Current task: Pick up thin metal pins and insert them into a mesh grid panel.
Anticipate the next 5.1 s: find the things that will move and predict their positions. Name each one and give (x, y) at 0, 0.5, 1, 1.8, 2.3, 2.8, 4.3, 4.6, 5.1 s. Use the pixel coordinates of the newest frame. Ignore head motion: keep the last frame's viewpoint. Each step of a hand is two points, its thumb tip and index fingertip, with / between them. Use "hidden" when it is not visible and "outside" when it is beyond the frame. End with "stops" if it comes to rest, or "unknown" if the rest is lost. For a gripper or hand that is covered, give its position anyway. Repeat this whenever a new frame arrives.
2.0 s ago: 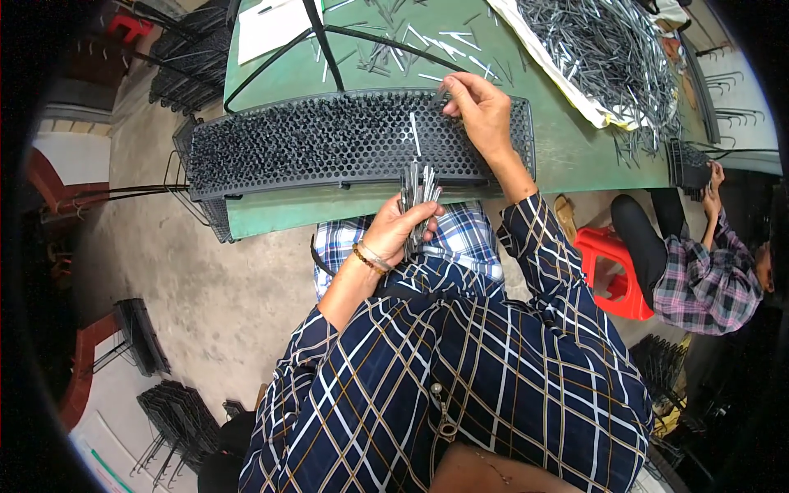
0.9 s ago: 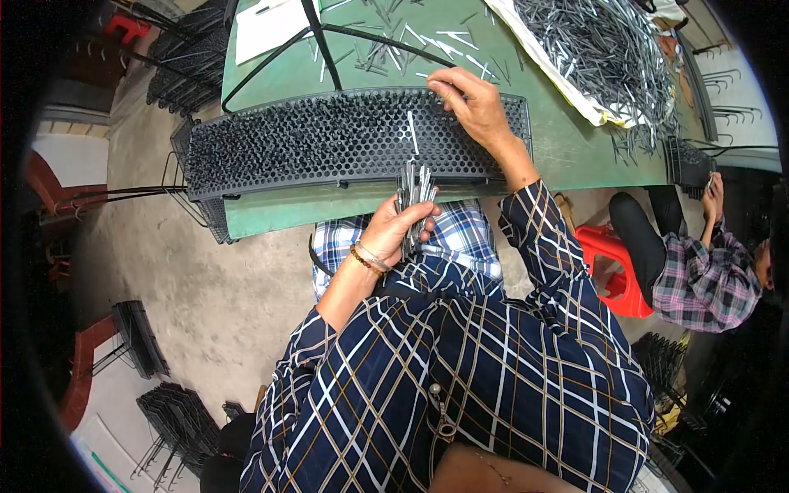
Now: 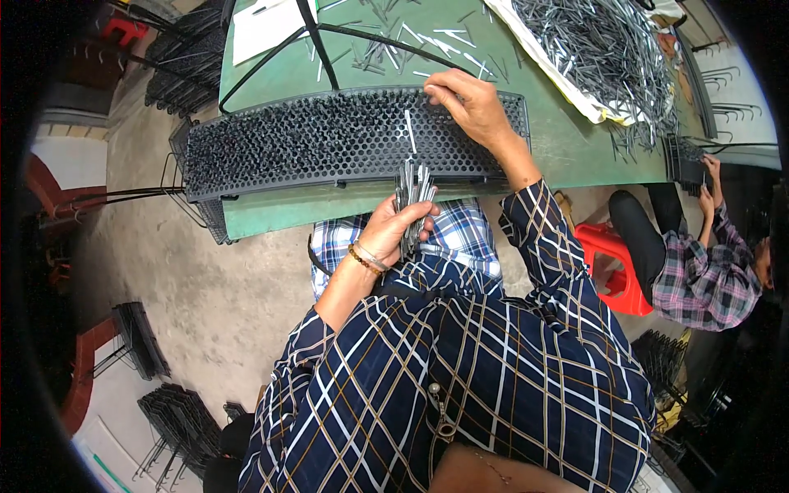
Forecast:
bundle of thin metal pins: (413, 202) (414, 202) (392, 206) (410, 197) (414, 197) (423, 194) (412, 197) stops
left hand: (429, 203)/(434, 197) (429, 204)/(435, 193) (407, 208)/(413, 200) (424, 193)/(429, 194) (428, 198)/(433, 197) (436, 196)/(443, 192) (425, 193)/(430, 196) (416, 181)/(427, 186) (426, 187)/(431, 188)
right hand: (435, 88)/(432, 82) (427, 101)/(426, 90) (444, 170)/(423, 152) (459, 84)/(457, 74) (449, 98)/(446, 87) (461, 128)/(457, 117) (441, 117)/(436, 123) (434, 139)/(427, 142) (438, 152)/(433, 151)

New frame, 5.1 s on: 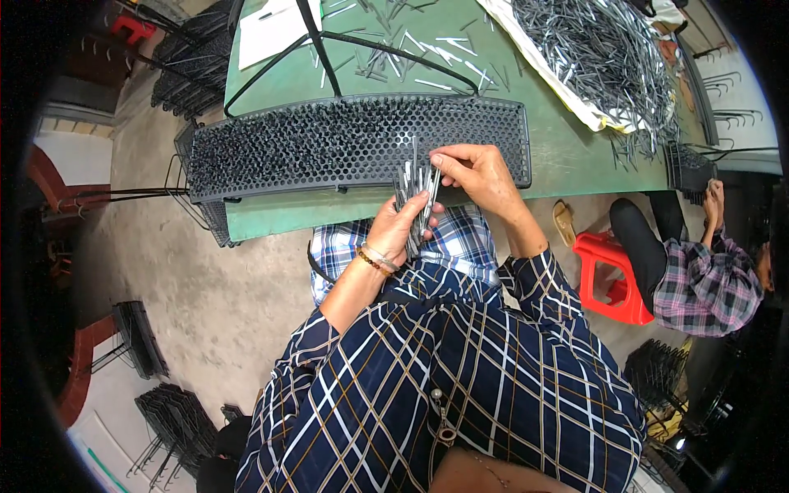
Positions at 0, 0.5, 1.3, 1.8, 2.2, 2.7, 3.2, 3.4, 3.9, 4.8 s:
left hand: (426, 194)/(432, 195) (426, 195)/(431, 196) (422, 193)/(426, 195) (429, 200)/(431, 202) (430, 204)/(432, 202) (419, 209)/(421, 207) (425, 200)/(430, 198) stops
right hand: (439, 160)/(434, 159) (437, 165)/(434, 156) (461, 128)/(458, 121) (420, 107)/(418, 95) (424, 114)/(417, 100) (428, 157)/(424, 147) (448, 111)/(447, 106) (443, 106)/(439, 100) (425, 115)/(432, 103) (419, 104)/(421, 97)

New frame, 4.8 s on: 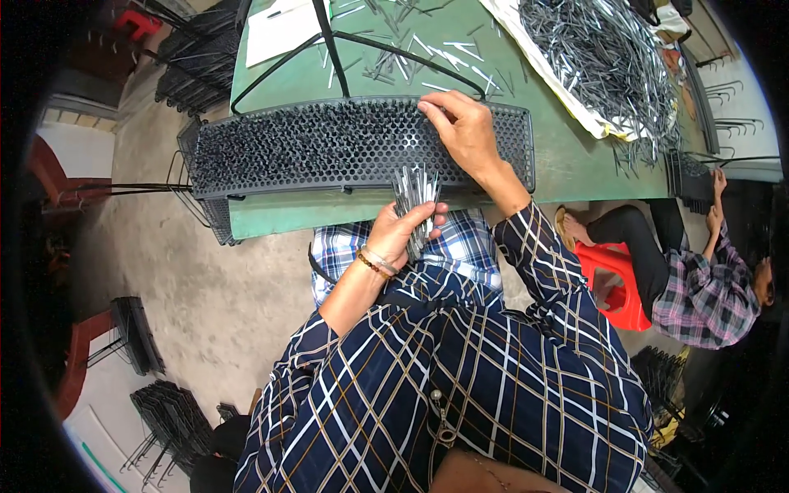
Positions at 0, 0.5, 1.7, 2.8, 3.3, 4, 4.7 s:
thin metal pin: hidden hidden hidden (418, 173) (430, 140) hidden hidden
right hand: (426, 107)/(428, 100) (418, 116)/(419, 109) (423, 107)/(421, 101) (424, 146)/(429, 139) (437, 116)/(437, 120) (414, 134)/(420, 122) (449, 117)/(445, 114)

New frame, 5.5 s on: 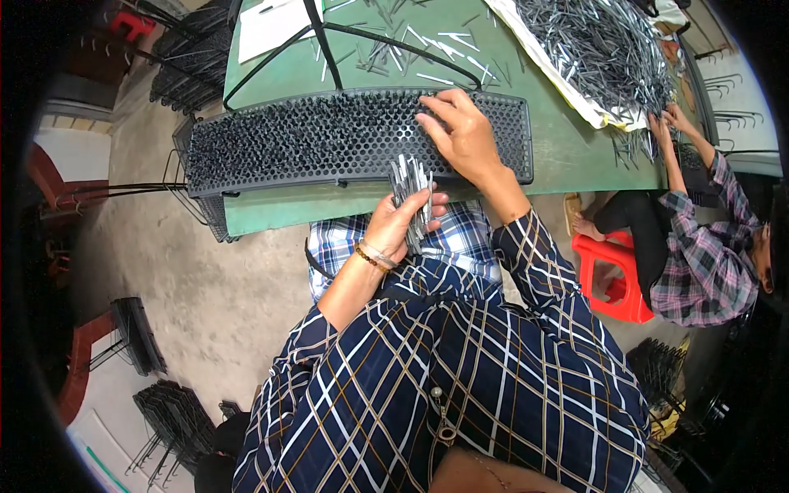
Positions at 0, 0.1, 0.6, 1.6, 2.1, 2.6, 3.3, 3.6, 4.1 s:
few thin metal pins: hidden hidden hidden (433, 188) (446, 155) (448, 148) hidden hidden hidden
right hand: (425, 117)/(427, 107) (429, 140)/(432, 133) (458, 94)/(456, 92) (434, 164)/(434, 169) (460, 119)/(456, 123) (459, 124)/(456, 126) (459, 91)/(461, 85) stops

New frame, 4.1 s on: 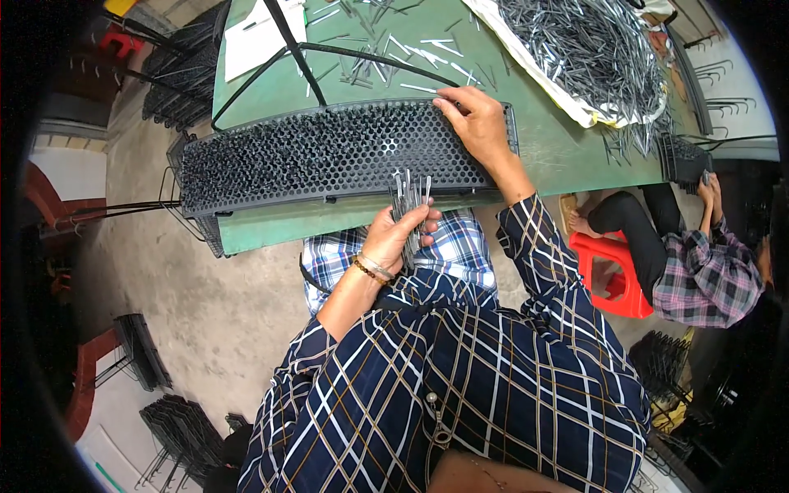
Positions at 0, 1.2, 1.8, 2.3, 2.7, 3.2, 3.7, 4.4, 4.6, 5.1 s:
right hand: (440, 104)/(443, 95) (448, 96)/(443, 88) (448, 95)/(443, 88) (440, 107)/(438, 98) (431, 107)/(432, 98) (430, 107)/(430, 99) (443, 102)/(443, 93) (453, 109)/(454, 100) (444, 115)/(447, 105) (430, 171)/(425, 172)

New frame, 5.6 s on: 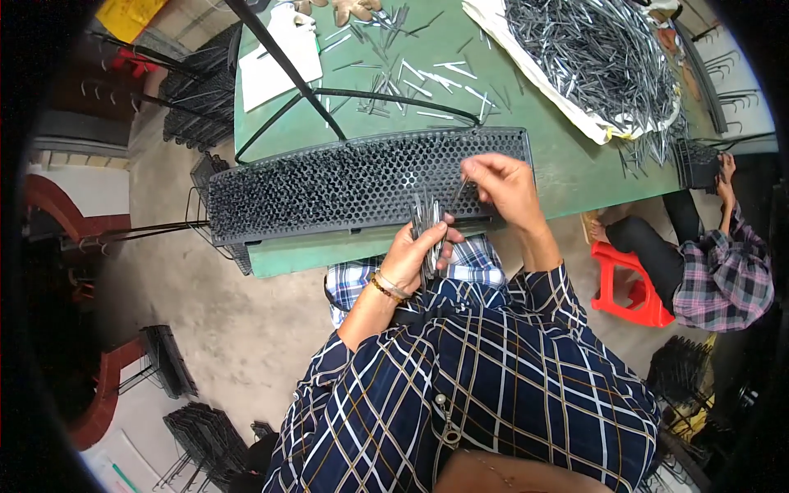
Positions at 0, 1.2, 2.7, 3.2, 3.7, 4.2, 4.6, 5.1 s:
bundle of thin metal pins: (429, 234) (428, 239) (425, 233) (421, 237) (420, 238) (418, 268) (415, 276) (401, 256)
thin metal pin: hidden hidden (439, 192) (441, 210) (436, 196) stops
left hand: (443, 225)/(450, 220) (444, 235)/(451, 230) (437, 223)/(449, 220) (429, 216)/(444, 219) (434, 226)/(443, 222) (432, 265)/(438, 253) (432, 280)/(437, 272) (411, 251)/(417, 244)
right hand: (469, 166)/(462, 166) (443, 140)/(445, 133) (444, 165)/(443, 169) (445, 183)/(441, 191) (446, 133)/(448, 129) (435, 148)/(439, 141) (435, 171)/(437, 155) (444, 228)/(432, 213)

